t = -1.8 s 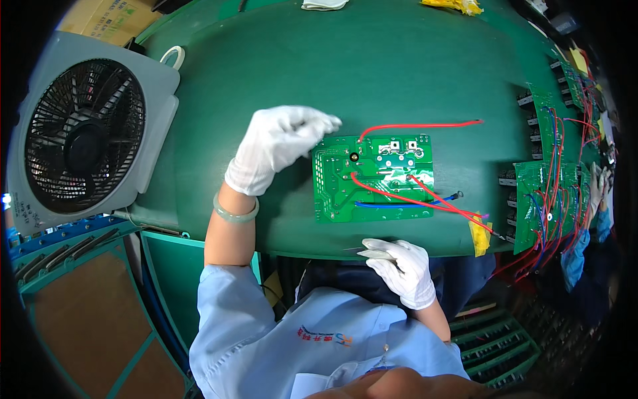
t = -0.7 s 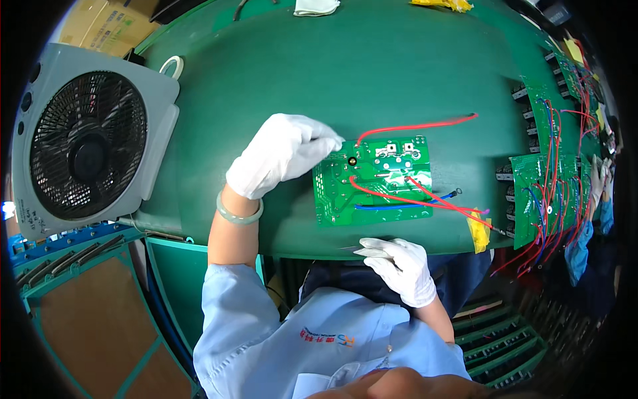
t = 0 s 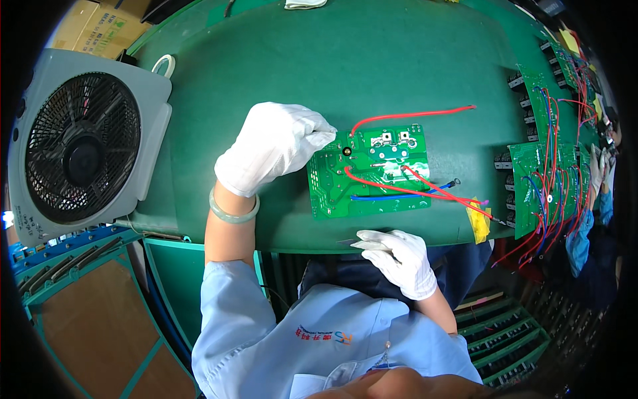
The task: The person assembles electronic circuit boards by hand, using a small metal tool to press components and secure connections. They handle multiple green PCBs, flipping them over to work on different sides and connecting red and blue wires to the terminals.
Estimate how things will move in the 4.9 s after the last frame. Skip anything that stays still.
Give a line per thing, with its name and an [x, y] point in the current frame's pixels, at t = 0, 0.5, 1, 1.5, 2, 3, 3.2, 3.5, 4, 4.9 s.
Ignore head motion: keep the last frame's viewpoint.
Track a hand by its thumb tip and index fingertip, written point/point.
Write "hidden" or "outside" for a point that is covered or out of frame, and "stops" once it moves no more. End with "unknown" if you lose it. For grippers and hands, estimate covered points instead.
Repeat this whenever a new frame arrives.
green circuit board with capacitors and wires: [369, 173] [369, 172] [369, 171] [369, 171] [371, 173] [374, 152] [387, 167] [387, 166] [391, 163] [389, 160]
small metal blade tool: [367, 244] [367, 243] [371, 243] [400, 246] [473, 216] [466, 206] [465, 209] [463, 207] [478, 211] [471, 195]
left hand: [327, 137]/[323, 133] [327, 138]/[327, 135] [269, 92]/[285, 78] [300, 117]/[318, 92] [317, 172]/[324, 103] [315, 143]/[321, 139] [330, 154]/[338, 152] [333, 157]/[339, 158] [336, 158]/[343, 158] [341, 151]/[352, 139]
right hand: [365, 256]/[367, 235] [365, 255]/[366, 234] [366, 254]/[367, 233] [405, 252]/[410, 226] [452, 204]/[448, 189] [446, 200]/[448, 173] [441, 202]/[444, 178] [440, 202]/[441, 182] [456, 200]/[460, 176] [448, 185]/[459, 152]

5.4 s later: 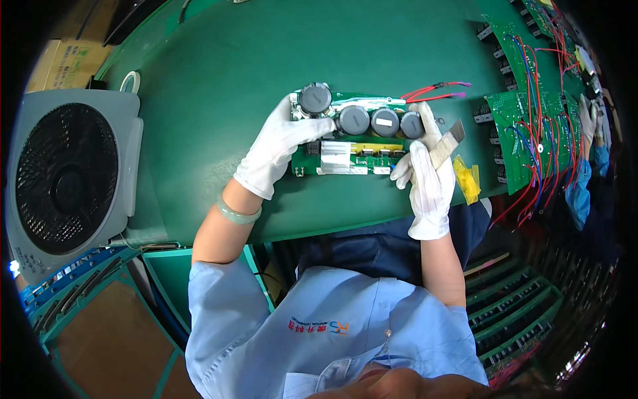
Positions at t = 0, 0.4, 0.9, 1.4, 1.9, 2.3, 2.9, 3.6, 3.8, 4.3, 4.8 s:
green circuit board with capacitors and wires: [354, 135] [348, 134] [347, 136] [346, 136] [340, 136] [339, 133] [341, 136] [353, 148] stops
small metal blade tool: [446, 146] [446, 147] [371, 198] [356, 186] [348, 183] [344, 186] [370, 209] [366, 206] [364, 214] [383, 198] [377, 215]
left hand: [332, 121]/[323, 94] [330, 115]/[313, 97] [323, 121]/[315, 98] [327, 128]/[313, 96] [317, 129]/[309, 94] [315, 125]/[306, 93] [320, 135]/[308, 97] [328, 151]/[319, 110] [330, 150]/[318, 108] [327, 148]/[319, 106] [322, 147]/[316, 110]
right hand: [416, 146]/[417, 114] [422, 143]/[421, 113] [377, 205]/[374, 181] [373, 205]/[366, 177] [363, 201]/[361, 178] [360, 199]/[363, 177] [384, 215]/[382, 197] [375, 211]/[367, 200] [377, 215]/[369, 209] [392, 204]/[388, 193] [392, 219]/[388, 208]

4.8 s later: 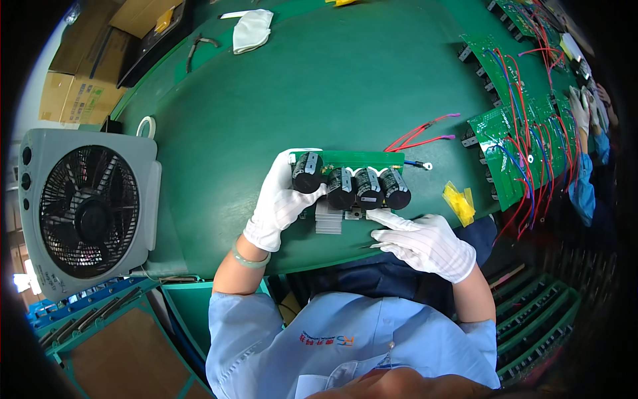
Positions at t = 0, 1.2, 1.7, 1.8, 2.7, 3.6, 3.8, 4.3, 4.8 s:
small metal blade tool: [377, 245] [407, 219] [415, 211] [416, 211] hidden [474, 246] hidden hidden hidden
strip of yellow tape: [368, 189] [368, 189] [368, 189] [368, 189] [359, 210] hidden hidden hidden hidden
left hand: [323, 188]/[315, 155] [317, 179]/[314, 151] [321, 184]/[316, 152] [322, 185]/[316, 151] [326, 186]/[321, 153] [322, 174]/[318, 152] [324, 175]/[319, 153] [324, 181]/[318, 155] [320, 179]/[312, 154]
right hand: [391, 248]/[386, 238] [406, 226]/[412, 217] [400, 210]/[408, 203] [402, 210]/[411, 204] [383, 226]/[403, 229] [455, 249]/[462, 246] [410, 235]/[420, 212] [364, 223]/[387, 156] [357, 200]/[377, 153]

